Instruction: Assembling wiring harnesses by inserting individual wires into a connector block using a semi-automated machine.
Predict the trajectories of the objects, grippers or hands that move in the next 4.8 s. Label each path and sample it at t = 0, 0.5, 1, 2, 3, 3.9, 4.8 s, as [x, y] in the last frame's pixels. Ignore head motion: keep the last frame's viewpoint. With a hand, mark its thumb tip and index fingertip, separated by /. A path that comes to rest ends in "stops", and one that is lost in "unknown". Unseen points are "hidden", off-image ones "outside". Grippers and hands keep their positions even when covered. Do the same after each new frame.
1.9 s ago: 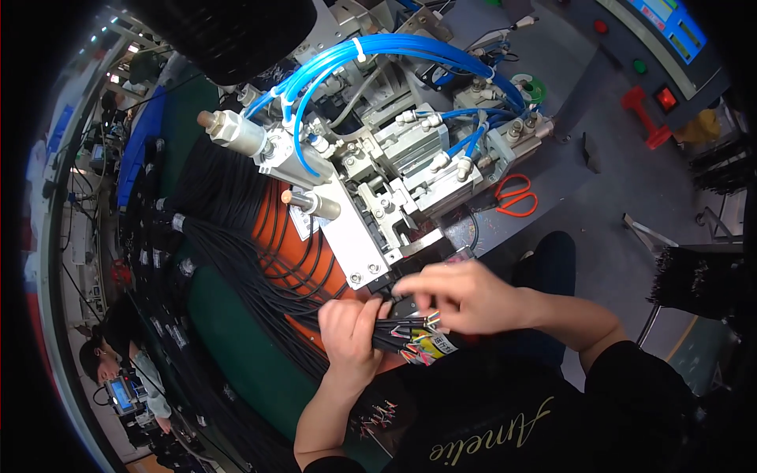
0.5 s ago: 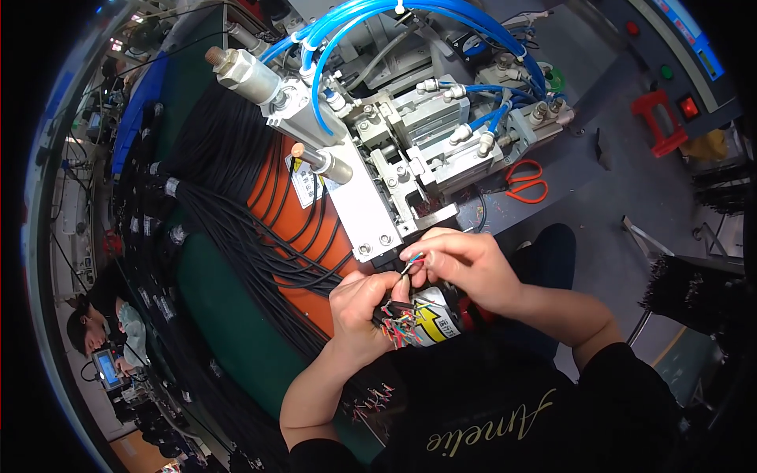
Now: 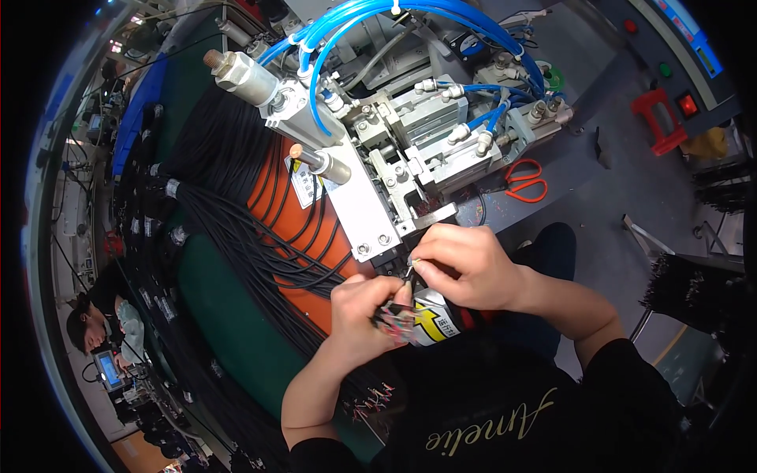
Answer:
bundle of black cables: [298, 272] [301, 274] [300, 274] [281, 269] [298, 269] stops
black cable with colored wire ends: [408, 274] [406, 262] [413, 260] [395, 255] hidden hidden hidden
left hand: [405, 306]/[405, 290] [414, 308]/[409, 261] [410, 309]/[416, 257] [371, 293]/[371, 266] [412, 292]/[408, 279] [402, 288]/[397, 286] [411, 300]/[407, 281]
right hand: [419, 269]/[412, 264] [432, 263]/[435, 256] [434, 265]/[437, 259] [434, 265]/[432, 254] [419, 269]/[401, 258] [429, 260]/[403, 264] [427, 267]/[427, 261]

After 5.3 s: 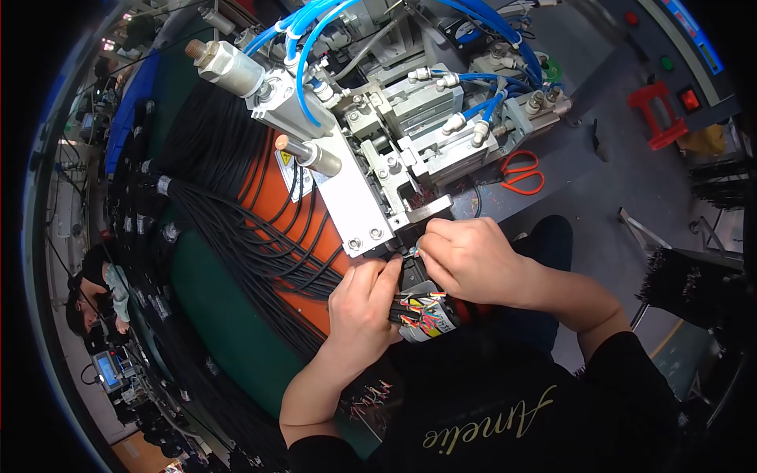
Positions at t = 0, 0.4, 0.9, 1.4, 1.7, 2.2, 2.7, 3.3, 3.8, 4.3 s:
bundle of black cables: [292, 272] [294, 270] [292, 272] [286, 271] [274, 271] [282, 269] [285, 257] [289, 261] stops
black cable with colored wire ends: [402, 255] [406, 254] [405, 255] [405, 253] [386, 258] hidden hidden hidden hidden hidden
left hand: [401, 302]/[401, 255] [398, 297]/[410, 252] [400, 291]/[413, 253] [394, 288]/[407, 252] [370, 292]/[370, 263] [392, 290]/[385, 273] [391, 305]/[393, 280] [406, 280]/[399, 273] [412, 283]/[404, 275] [412, 289]/[406, 279]
right hand: [426, 257]/[432, 252] [425, 256]/[434, 251] [427, 253]/[426, 243] [424, 247]/[426, 238] [420, 252]/[424, 242] [418, 271]/[406, 263] [417, 276]/[405, 269] [418, 279]/[407, 257] [425, 263]/[407, 259] [426, 264]/[417, 259]

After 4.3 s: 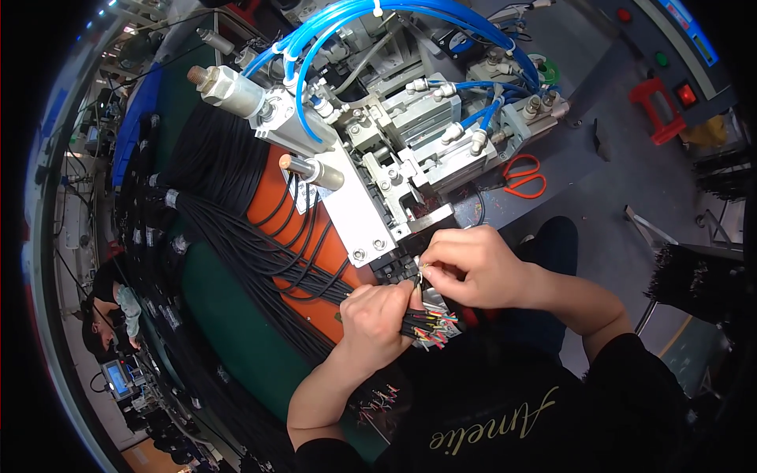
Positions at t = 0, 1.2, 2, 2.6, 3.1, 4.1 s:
black cable with colored wire ends: [418, 280] [416, 276] [408, 263] [410, 263] [411, 263] hidden
left hand: [417, 296]/[411, 286] [418, 296]/[410, 286] [406, 297]/[410, 266] [408, 307]/[414, 264] [401, 300]/[413, 262] [383, 294]/[369, 278]
right hand: [430, 271]/[421, 267] [428, 267]/[421, 259] [434, 263]/[438, 259] [429, 263]/[432, 257] [429, 263]/[435, 258] [489, 377]/[474, 370]

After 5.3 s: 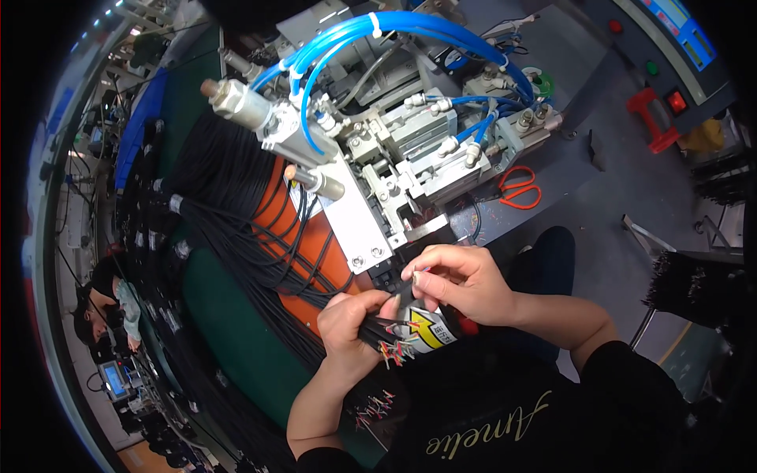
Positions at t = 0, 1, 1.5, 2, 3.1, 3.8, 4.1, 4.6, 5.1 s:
bundle of black cables: [293, 287] [300, 283] [299, 287] [298, 282] [303, 293] [300, 294] [292, 304] [286, 303] [264, 288]
black cable with colored wire ends: [405, 292] [402, 281] [394, 291] [402, 288] [404, 270] [406, 270] [392, 280] [313, 299] [313, 299]
left hand: [395, 307]/[387, 292] [400, 299]/[394, 283] [407, 300]/[398, 290] [406, 310]/[402, 297] [400, 314]/[402, 271] [402, 310]/[412, 271] [384, 315]/[385, 282] [375, 343]/[366, 325] [327, 305]/[317, 292]
right hand: [420, 286]/[404, 277] [408, 285]/[397, 277] [410, 292]/[399, 272] [423, 286]/[405, 282] [429, 273]/[433, 268] [428, 267]/[432, 263] [426, 265]/[428, 262] outside [471, 390]/[453, 388]

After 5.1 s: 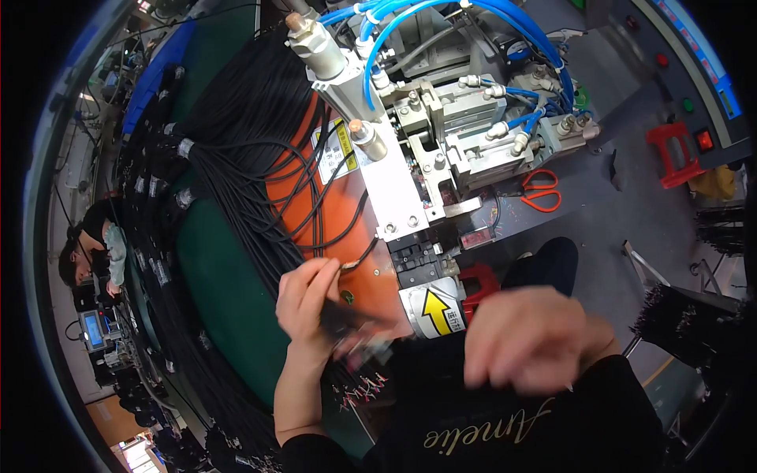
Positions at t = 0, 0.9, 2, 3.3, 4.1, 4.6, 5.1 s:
bundle of black cables: [270, 246] [290, 256] [299, 256] [301, 268] [305, 270] [287, 255] [292, 259]
black cable with colored wire ends: hidden [414, 272] [422, 261] [426, 252] [429, 250] [408, 256] hidden
left hand: [335, 273]/[329, 258] [411, 292]/[407, 268] [412, 288]/[417, 266] [413, 293]/[429, 254] [418, 285]/[433, 250] [378, 287]/[391, 255] [413, 305]/[409, 280]
right hand: [496, 378]/[483, 373] [433, 274]/[422, 264] [443, 264]/[425, 259] [448, 257]/[450, 251] [443, 253]/[447, 247] [444, 248]/[449, 246] [554, 314]/[557, 317]

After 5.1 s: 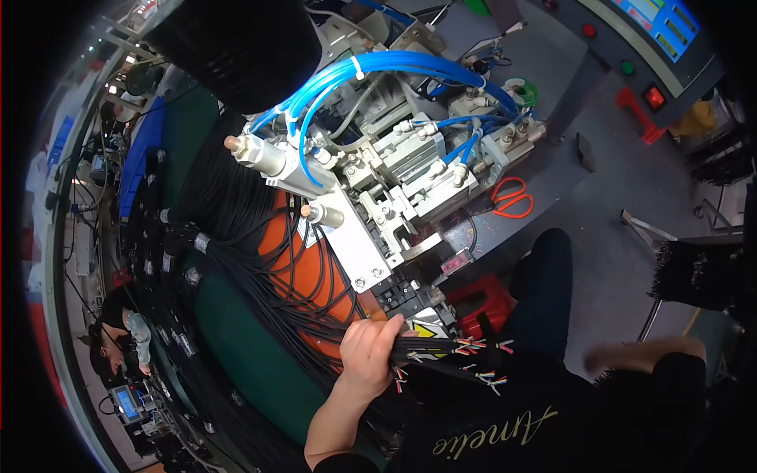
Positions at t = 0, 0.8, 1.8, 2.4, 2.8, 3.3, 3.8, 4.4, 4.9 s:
black cable with colored wire ends: hidden hidden hidden [414, 302] [416, 307] [407, 301] [406, 300] [407, 289] [410, 286]
left hand: [409, 335]/[397, 315] [423, 342]/[397, 310] [401, 322]/[387, 306] [418, 326]/[416, 307] [410, 334]/[415, 312] [416, 323]/[407, 306] [404, 317]/[404, 316] [407, 327]/[405, 291] [406, 323]/[411, 285]
right hand: [563, 307]/[566, 308] [540, 315]/[543, 314] [579, 351]/[584, 344] [424, 297]/[406, 290] [425, 308]/[412, 304] [422, 299]/[407, 290] [425, 291]/[405, 292] [425, 291]/[436, 286] [431, 286]/[435, 281]

